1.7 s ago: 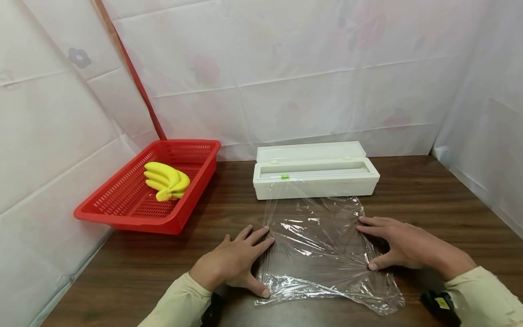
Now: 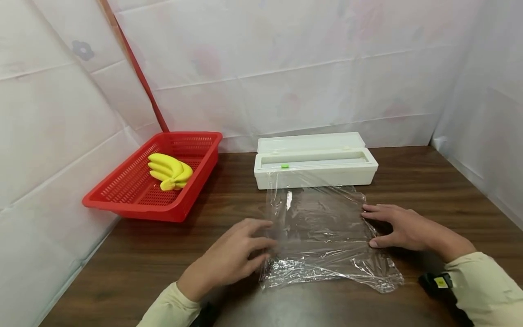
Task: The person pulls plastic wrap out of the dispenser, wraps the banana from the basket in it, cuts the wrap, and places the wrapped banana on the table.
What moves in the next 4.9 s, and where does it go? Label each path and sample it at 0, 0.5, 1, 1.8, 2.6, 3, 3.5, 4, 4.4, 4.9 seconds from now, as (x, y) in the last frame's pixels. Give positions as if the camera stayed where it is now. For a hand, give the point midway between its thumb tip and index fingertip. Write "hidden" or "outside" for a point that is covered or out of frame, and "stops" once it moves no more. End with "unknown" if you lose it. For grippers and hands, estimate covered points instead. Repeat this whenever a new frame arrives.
left hand: (266, 253) (268, 263) (264, 266) (263, 271) (251, 244) (235, 212) (207, 183) (188, 175) (173, 180) (168, 184)
right hand: (359, 229) (359, 229) (359, 229) (359, 228) (359, 228) (360, 225) (363, 211) (363, 218) stops

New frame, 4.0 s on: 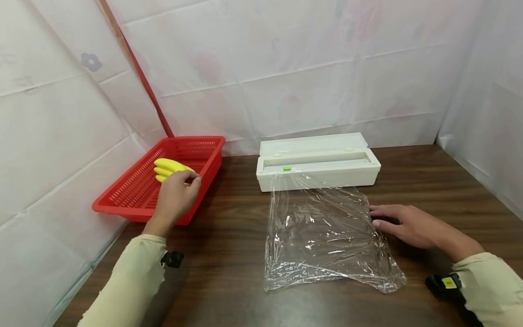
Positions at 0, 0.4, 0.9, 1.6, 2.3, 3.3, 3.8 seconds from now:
bunch of yellow bananas: (172, 169) (176, 171) (178, 173) (178, 173) (174, 174) (175, 172) (177, 158)
left hand: (192, 179) (177, 184) (172, 188) (168, 199) (170, 197) (167, 184) (169, 172)

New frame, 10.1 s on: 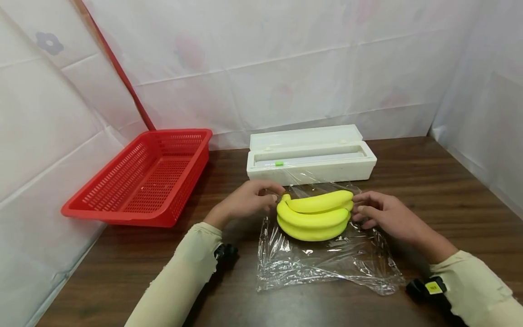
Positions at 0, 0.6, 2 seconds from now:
left hand: (273, 198) (276, 197) (276, 181)

